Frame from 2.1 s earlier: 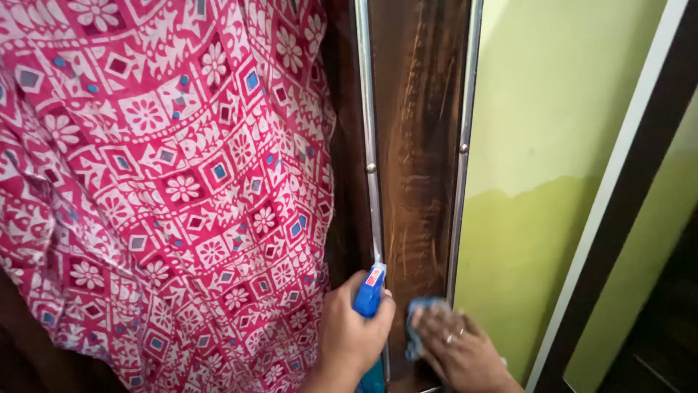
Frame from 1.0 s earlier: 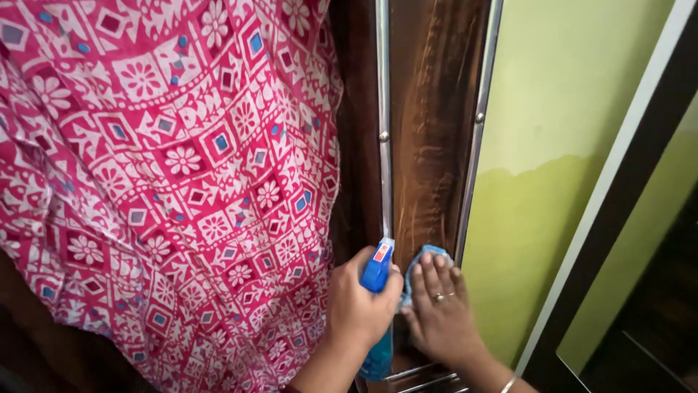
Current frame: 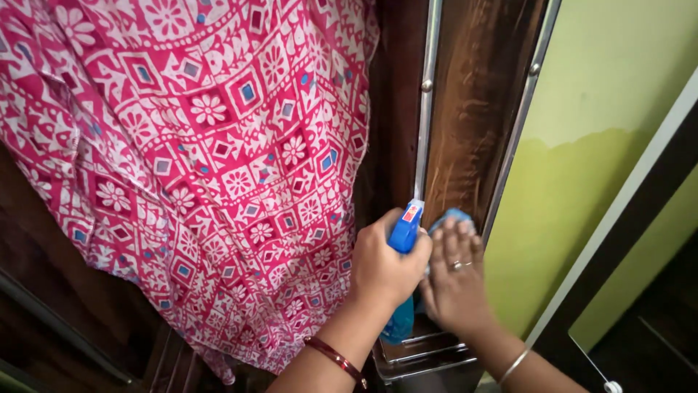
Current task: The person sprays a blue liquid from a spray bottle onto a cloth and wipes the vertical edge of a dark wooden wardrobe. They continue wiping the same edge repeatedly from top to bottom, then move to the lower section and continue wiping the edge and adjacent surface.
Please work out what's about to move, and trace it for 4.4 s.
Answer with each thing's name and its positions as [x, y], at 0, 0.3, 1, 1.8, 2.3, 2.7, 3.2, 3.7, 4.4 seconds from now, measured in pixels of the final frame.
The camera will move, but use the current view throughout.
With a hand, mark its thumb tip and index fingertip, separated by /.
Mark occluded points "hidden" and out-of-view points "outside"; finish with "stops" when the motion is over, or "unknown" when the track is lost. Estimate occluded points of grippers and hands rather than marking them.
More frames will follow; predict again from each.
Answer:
blue spray bottle: [402, 278] [397, 280] [398, 279] [392, 272] [430, 179] [468, 123] [499, 127] [487, 151] [558, 127]
blue and white striped cloth: [447, 246] [452, 283] [449, 244] [454, 272] [487, 162] [543, 83] [497, 104] [512, 117] [490, 58]
left hand: [424, 229]/[411, 236] [421, 228]/[407, 235] [421, 229]/[407, 236] [424, 212]/[410, 213] [467, 94]/[443, 110] [514, 22]/[482, 43] [544, 12]/[504, 42] [526, 41]/[487, 65] outside/[562, 34]
right hand: [421, 275]/[436, 232] [441, 300]/[441, 262] [424, 274]/[444, 229] [437, 266]/[445, 221] [477, 131]/[514, 60] [561, 3]/outside outside/[480, 35] outside outside

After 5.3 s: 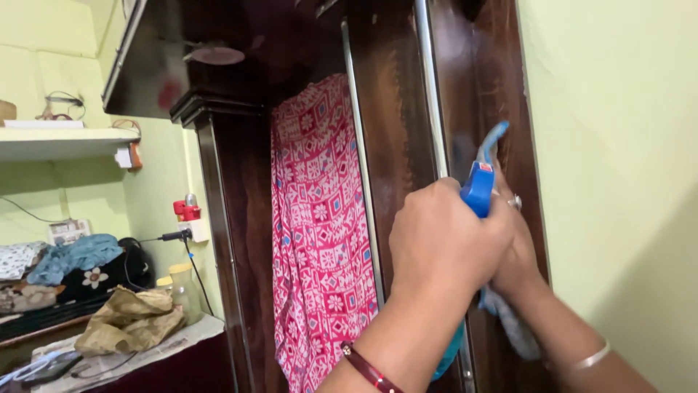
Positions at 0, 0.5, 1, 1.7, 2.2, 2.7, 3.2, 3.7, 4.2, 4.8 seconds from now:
blue spray bottle: [458, 289] [472, 214] [473, 226] [451, 248] [447, 243] [443, 248] [446, 245] [456, 235] [466, 188] [452, 182]
blue and white striped cloth: [496, 251] hidden hidden [486, 223] [489, 234] [480, 237] [478, 231] [491, 209] [496, 148] [500, 149]
left hand: [497, 195]/[465, 215] [489, 197]/[460, 216] [503, 139]/[474, 157] [480, 141]/[459, 162] [474, 142]/[455, 161] [470, 145]/[450, 164] [475, 144]/[452, 163] [494, 115]/[471, 143] [501, 52]/[478, 92] [480, 63]/[458, 90]

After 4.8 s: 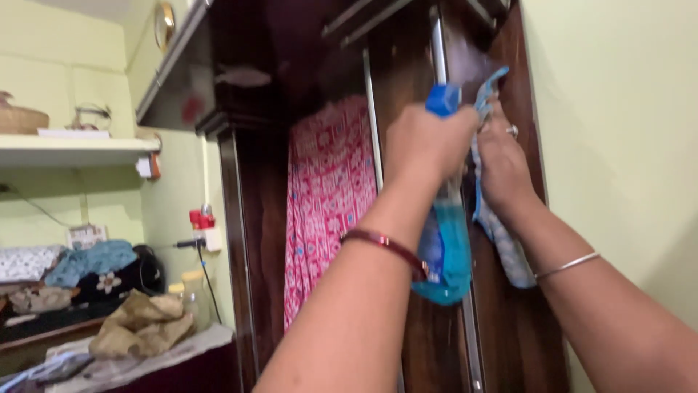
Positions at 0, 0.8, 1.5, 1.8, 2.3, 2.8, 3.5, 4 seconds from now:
blue spray bottle: [443, 207] [439, 214] [435, 211] [434, 214] [433, 218] [433, 220] [435, 216] [438, 215]
blue and white striped cloth: [486, 180] [481, 162] [478, 202] [482, 164] [482, 155] [485, 160] [478, 169] [481, 169]
left hand: [466, 110]/[449, 130] [464, 118]/[455, 144] [459, 123]/[449, 147] [459, 124]/[451, 150] [464, 127]/[454, 155] [464, 128]/[454, 155] [467, 125]/[456, 155] [472, 121]/[457, 150]
right hand: [480, 127]/[480, 91] [475, 117]/[474, 73] [476, 147]/[486, 109] [476, 115]/[477, 75] [478, 111]/[479, 68] [480, 110]/[484, 67] [473, 113]/[482, 68] [473, 111]/[474, 62]

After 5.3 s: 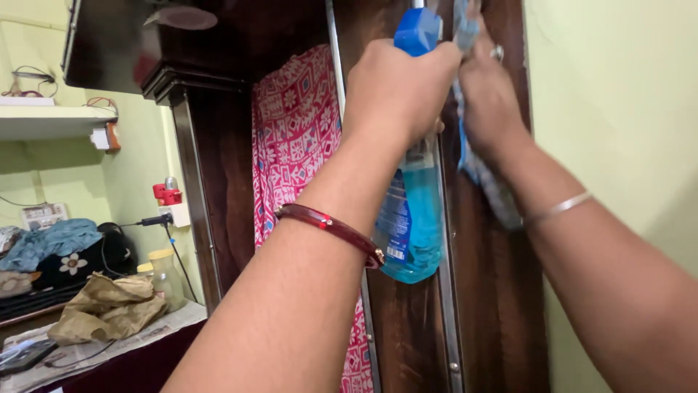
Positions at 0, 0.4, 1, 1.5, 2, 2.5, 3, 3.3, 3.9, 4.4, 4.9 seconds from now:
blue and white striped cloth: [469, 120] [470, 110] [466, 111] [481, 112] [479, 128] [490, 134] [488, 110] [486, 128] [488, 121] [492, 121] [493, 106]
left hand: [444, 49]/[434, 90] [446, 55]/[435, 92] [443, 60]/[433, 94] [442, 69]/[425, 88] [433, 92]/[414, 90] [440, 96]/[411, 99] [440, 92]/[406, 95] [435, 93]/[403, 96] [437, 93]/[404, 94] [441, 89]/[403, 87] [443, 86]/[405, 88]
right hand: [465, 55]/[455, 18] [460, 46]/outside [461, 70]/[464, 20] [477, 67]/[472, 30] [464, 91]/[464, 45] [491, 101]/[476, 49] [482, 69]/[481, 26] [489, 96]/[480, 48] [483, 77]/[476, 48] [485, 85]/[483, 41] [489, 71]/[484, 23]

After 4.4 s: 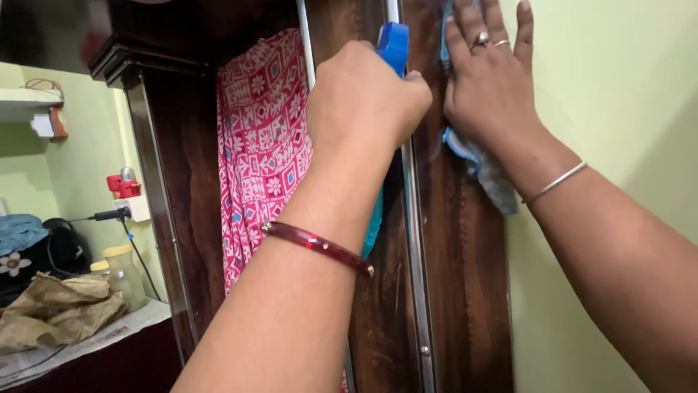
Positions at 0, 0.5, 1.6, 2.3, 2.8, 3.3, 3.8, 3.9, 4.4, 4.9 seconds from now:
blue and white striped cloth: [465, 109] [466, 94] [471, 131] [473, 150] [474, 162] [470, 152] [473, 160] [470, 138] [466, 137] [468, 118]
left hand: [413, 74]/[374, 72] [416, 71]/[376, 73] [415, 66]/[374, 69] [414, 66]/[372, 67] [411, 68]/[373, 72] [411, 66]/[369, 55] [412, 71]/[371, 67] [413, 69]/[371, 65] [411, 70]/[374, 71] [412, 71]/[376, 73]
right hand: [458, 72]/[455, 27] [461, 58]/[455, 7] [464, 100]/[455, 49] [472, 124]/[457, 72] [471, 135]/[456, 88] [467, 124]/[454, 76] [473, 130]/[456, 84] [470, 105]/[454, 62] [468, 110]/[452, 60] [465, 86]/[452, 41]

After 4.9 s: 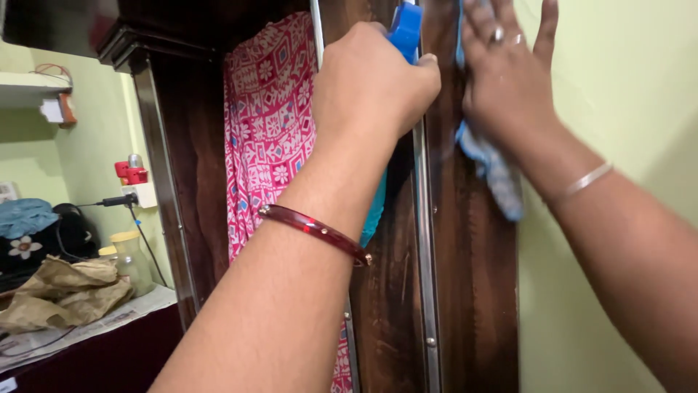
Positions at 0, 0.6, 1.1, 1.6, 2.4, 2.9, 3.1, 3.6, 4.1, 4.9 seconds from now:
blue spray bottle: [386, 136] [388, 136] [390, 138] [387, 143] [387, 195] [395, 171] [396, 166] [395, 166] [394, 164] [451, 248]
blue and white striped cloth: [480, 109] [481, 103] [483, 104] [483, 127] [472, 181] [470, 175] [469, 172] [467, 163] [468, 179] [492, 220]
left hand: [428, 57]/[390, 59] [430, 57]/[391, 58] [433, 62]/[392, 63] [431, 65]/[390, 66] [430, 122]/[389, 122] [421, 125]/[389, 123] [421, 125]/[387, 120] [421, 125]/[385, 123] [422, 123]/[386, 126] [493, 217]/[457, 226]
right hand: [480, 76]/[468, 29] [478, 63]/[471, 19] [481, 66]/[475, 25] [482, 97]/[472, 54] [472, 155]/[459, 107] [466, 153]/[455, 112] [466, 151]/[455, 111] [464, 143]/[454, 101] [465, 162]/[455, 121] [466, 220]/[467, 176]

